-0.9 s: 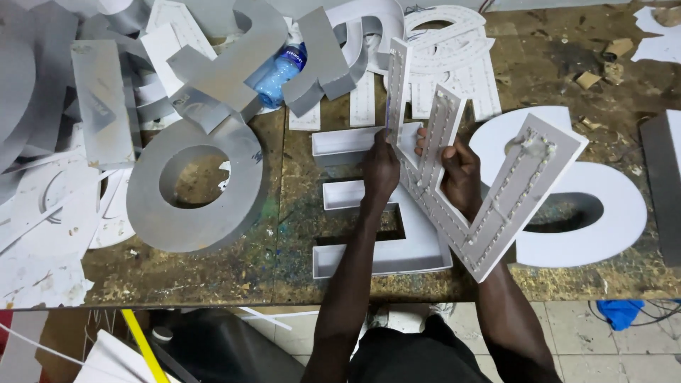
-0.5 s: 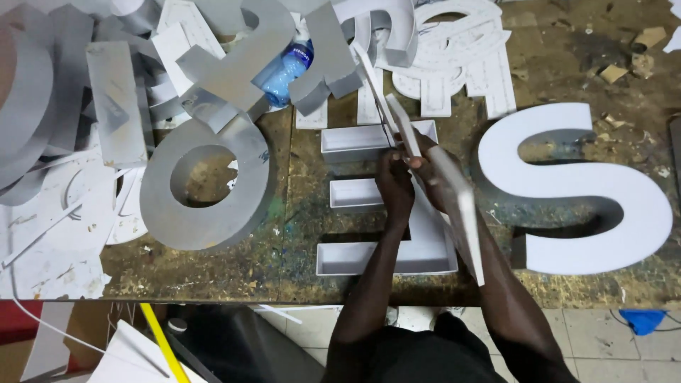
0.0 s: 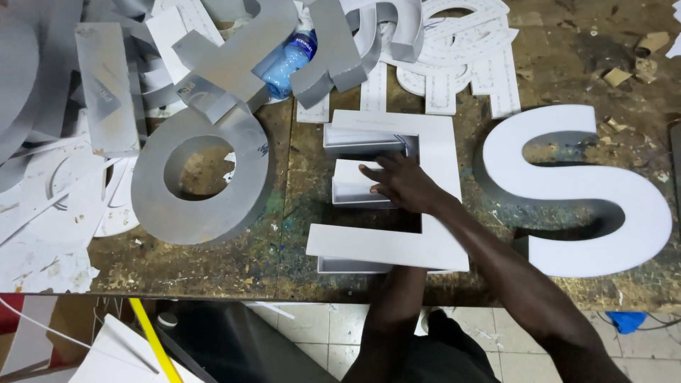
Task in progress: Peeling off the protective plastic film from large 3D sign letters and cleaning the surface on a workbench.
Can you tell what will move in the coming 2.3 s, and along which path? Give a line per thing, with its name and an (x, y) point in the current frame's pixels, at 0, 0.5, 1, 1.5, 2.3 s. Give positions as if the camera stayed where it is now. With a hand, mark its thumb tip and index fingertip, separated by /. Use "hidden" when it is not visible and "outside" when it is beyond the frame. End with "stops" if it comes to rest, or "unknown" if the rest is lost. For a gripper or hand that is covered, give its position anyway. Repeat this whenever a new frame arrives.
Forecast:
white E-shaped panel with LED strips: (434, 186) (433, 188) (433, 189) (432, 198) (430, 203)
left hand: (421, 177)/(409, 168) (393, 229)/(392, 215) (436, 252)/(443, 238) (441, 300)/(457, 296) (350, 221)/(347, 205)
right hand: (371, 189)/(361, 170) (371, 196)/(358, 175) (372, 201)/(359, 181) (378, 209)/(365, 189) (379, 213)/(371, 193)

